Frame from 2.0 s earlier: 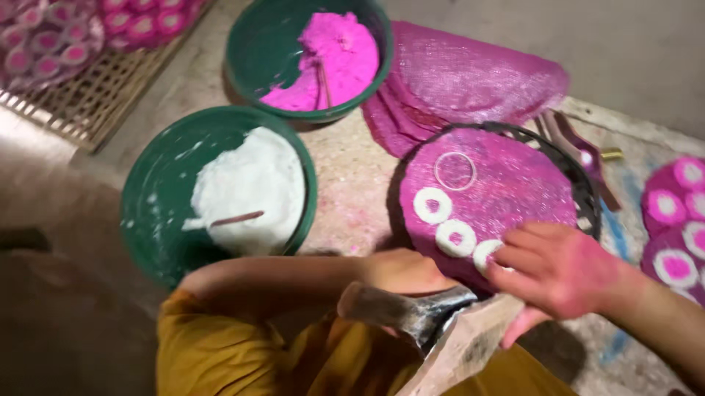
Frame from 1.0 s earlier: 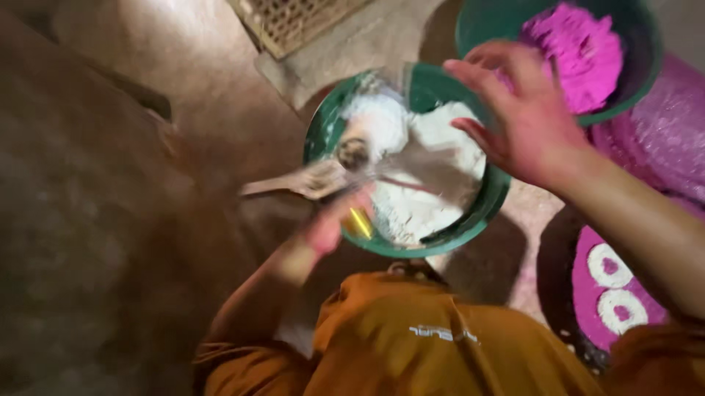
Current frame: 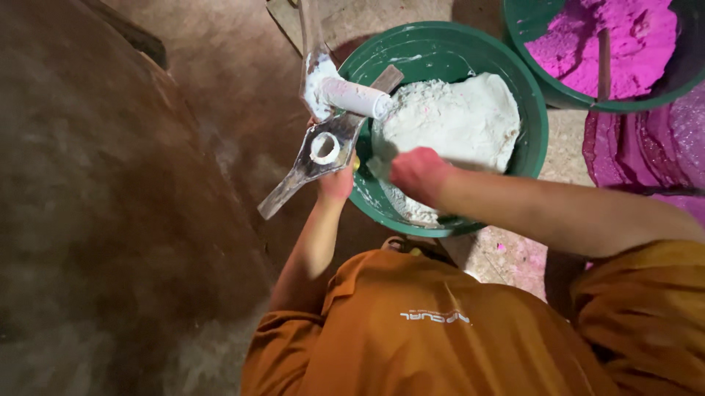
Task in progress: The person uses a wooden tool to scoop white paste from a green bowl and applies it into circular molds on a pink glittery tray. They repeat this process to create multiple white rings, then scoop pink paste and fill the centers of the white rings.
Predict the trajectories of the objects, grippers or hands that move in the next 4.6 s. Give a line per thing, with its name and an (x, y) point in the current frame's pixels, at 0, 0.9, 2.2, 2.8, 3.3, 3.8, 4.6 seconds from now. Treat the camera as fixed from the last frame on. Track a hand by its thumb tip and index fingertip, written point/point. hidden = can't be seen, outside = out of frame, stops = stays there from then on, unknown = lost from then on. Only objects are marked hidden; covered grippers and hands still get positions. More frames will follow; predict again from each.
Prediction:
wooden dough press with brass nozzle: (327, 132) (495, 173) (561, 155) (513, 132) (606, 212) outside outside
wooden spatula with white paste: (383, 167) (591, 195) (597, 176) (537, 198) (500, 192) (465, 186) (465, 186)
round black tray with pink liner: (661, 220) (661, 220) (661, 220) (661, 220) (661, 220) (661, 220) (626, 312)
left hand: (352, 142)/(338, 125) (505, 198)/(502, 140) (580, 156)/(581, 106) (529, 141)/(548, 88) (559, 247)/(596, 225) (649, 383)/(682, 372) (637, 236)/(637, 211)
right hand: (410, 179)/(414, 184) (652, 222)/(622, 194) (635, 247)/(649, 194) (563, 245)/(567, 210) outside outside outside

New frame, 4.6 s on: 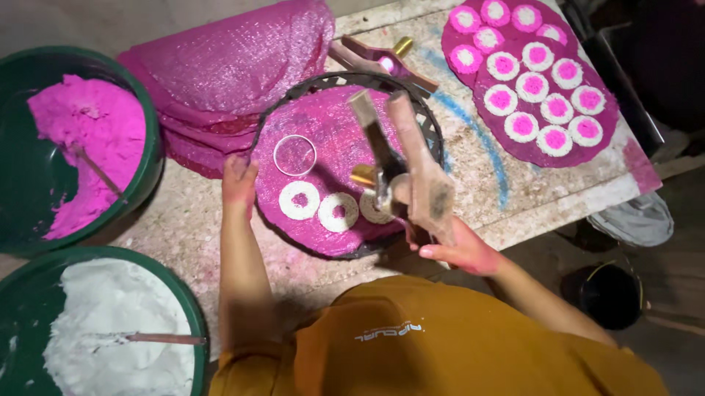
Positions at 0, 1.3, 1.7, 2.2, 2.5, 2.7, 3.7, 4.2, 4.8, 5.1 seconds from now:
wooden dough press with brass nozzle: (410, 181) (324, 223) (297, 193) (287, 191) (279, 185) (270, 193) (419, 148) (427, 147) (385, 156) (308, 190)
thin white ring mold: (294, 155) (294, 155) (294, 155) (294, 155) (294, 155) (294, 155) (284, 186) (281, 188) (276, 201) (267, 208)
round black tray with pink liner: (344, 165) (327, 166) stops
left hand: (259, 162)/(241, 150) (215, 215)/(254, 171) (182, 184)/(200, 177) (192, 186)/(202, 188) (179, 175)/(194, 178) (166, 183)/(184, 186) (296, 212)/(258, 159) (266, 218)/(250, 197) (284, 215)/(274, 200) (206, 166)/(223, 155)
right hand: (423, 252)/(408, 229) (384, 228)/(366, 252) (341, 176)/(364, 209) (308, 192)/(349, 202) (298, 187)/(327, 180) (299, 198)/(324, 197) (465, 170)/(423, 185) (472, 173)/(435, 185) (426, 174)/(396, 192) (348, 180)/(365, 213)

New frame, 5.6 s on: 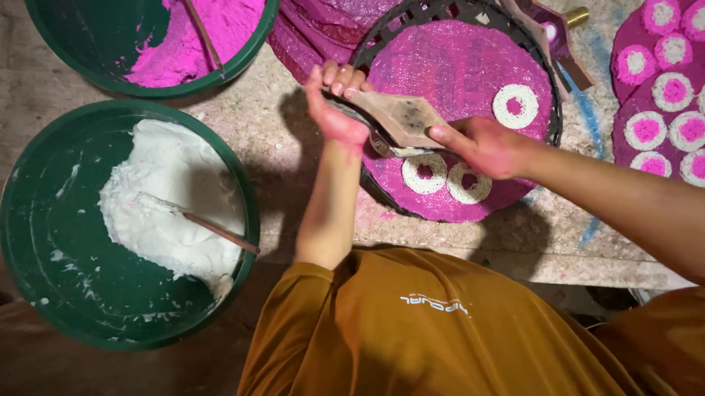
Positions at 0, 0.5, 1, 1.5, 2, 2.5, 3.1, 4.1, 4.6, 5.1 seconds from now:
wooden dough press with brass nozzle: (402, 121) (403, 107) (458, 103) (546, 130) (567, 143) (574, 153) (606, 158) outside (101, 323) (3, 320)
wooden spatula with white paste: (204, 223) (204, 223) (204, 223) (204, 223) (204, 223) (204, 223) (204, 223) (204, 223) (161, 203) (117, 181)
thin white ring mold: (394, 135) (394, 135) (394, 135) (397, 135) (394, 137) (396, 140) (440, 122) (446, 92) stops
left hand: (314, 68)/(327, 86) (317, 48)/(328, 68) (361, 62)/(379, 53) (387, 180)/(403, 159) (384, 163)/(396, 142) (404, 171)/(397, 114) (445, 153)/(466, 83) (289, 381)/(294, 350) (105, 364)/(142, 326) (38, 300)/outside
right hand: (433, 129)/(441, 141) (427, 119)/(440, 118) (498, 111)/(509, 131) (588, 168)/(535, 172) (603, 186)/(552, 178) (604, 194)/(550, 191) (630, 214)/(569, 201) outside/(394, 375) (46, 200)/(18, 229) (150, 179)/(144, 168)

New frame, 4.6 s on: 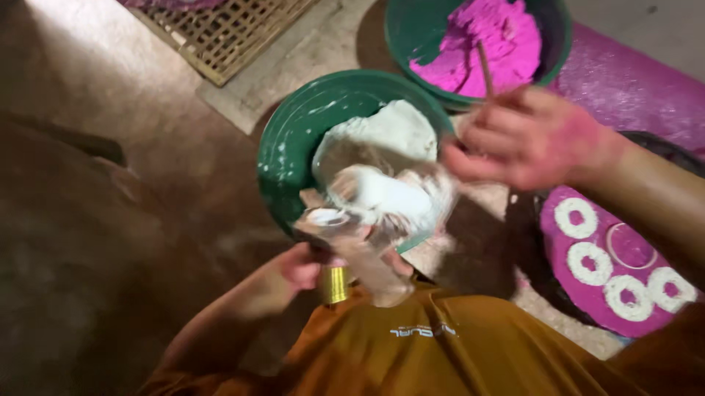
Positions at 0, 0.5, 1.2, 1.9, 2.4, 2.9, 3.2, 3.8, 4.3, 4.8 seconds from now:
wooden dough press with brass nozzle: (358, 225) (268, 180) (266, 178) (364, 187) (351, 179) (348, 173) (366, 167) (319, 134) (321, 118) (341, 150)
wooden spatula with white paste: (393, 178) (377, 146) (400, 159) (430, 176) (411, 182) (401, 162) (435, 179) (374, 202) (376, 184) (362, 199)
left hand: (347, 253)/(371, 248) (292, 182)/(263, 162) (289, 179)/(261, 161) (383, 194)/(377, 159) (378, 184)/(362, 144) (361, 168)/(341, 127) (394, 170)/(373, 119) (345, 127)/(319, 108) (352, 136)/(323, 108) (344, 175)/(345, 158)
right hand: (463, 139)/(449, 143) (406, 159)/(402, 150) (383, 213)/(379, 217) (453, 178)/(446, 169) (468, 192)/(453, 180) (478, 176)/(463, 162) (414, 182)/(405, 168) (410, 218)/(391, 190) (398, 201)/(386, 179) (395, 218)/(383, 186)

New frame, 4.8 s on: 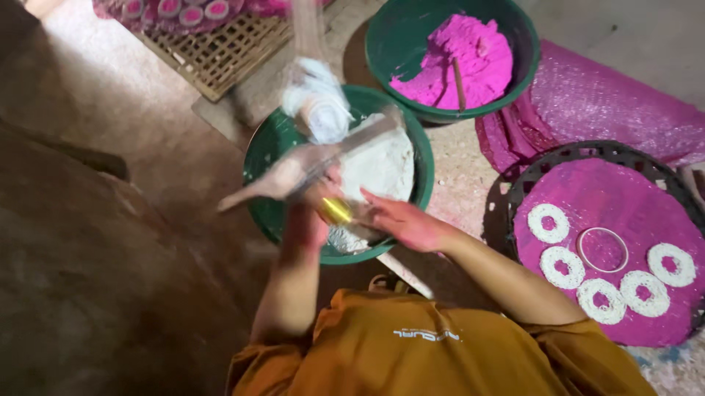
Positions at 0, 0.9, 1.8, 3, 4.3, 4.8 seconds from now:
wooden dough press with brass nozzle: (319, 160) (615, 333) outside (658, 248) (668, 258) outside
wooden spatula with white paste: (350, 206) (335, 231) stops
thin white ring mold: (603, 250) (603, 250) (591, 249) (618, 238) (618, 238) (622, 247)
left hand: (324, 184)/(325, 168) (583, 358)/(603, 347) (583, 237)/(597, 222) (599, 162)/(610, 169) (617, 180)/(645, 189) (583, 276)/(627, 229)
right hand: (377, 225)/(365, 193) (637, 370)/(664, 343) outside outside/(666, 320) outside/(696, 324) outside

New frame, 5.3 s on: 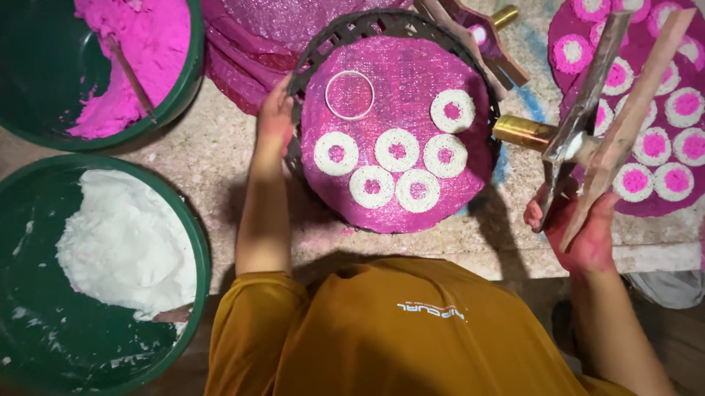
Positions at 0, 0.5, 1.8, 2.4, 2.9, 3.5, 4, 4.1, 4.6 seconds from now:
wooden dough press with brass nozzle: (584, 143) (542, 139) (362, 139) (354, 129) (356, 148) (479, 123) (552, 139) (561, 143) (469, 167)
thin white ring mold: (349, 95) (349, 95) (349, 95) (349, 95) (349, 95) (347, 159) (374, 109) (374, 108) (372, 114)
left hand: (298, 93)/(287, 67) (311, 174)/(297, 152) (258, 94)/(277, 108) (263, 88)/(276, 102) (269, 102)/(280, 116) (349, 190)/(336, 128) (374, 144)/(370, 73) (377, 141)/(376, 69) (421, 191)/(432, 121)
right hand: (625, 198)/(548, 193) (586, 191)/(514, 184) (401, 144)/(419, 175) (381, 141)/(406, 133) (387, 150)/(409, 164) (521, 166)/(478, 167) (583, 189)/(524, 183) (586, 197)/(528, 191) (492, 232)/(489, 214)

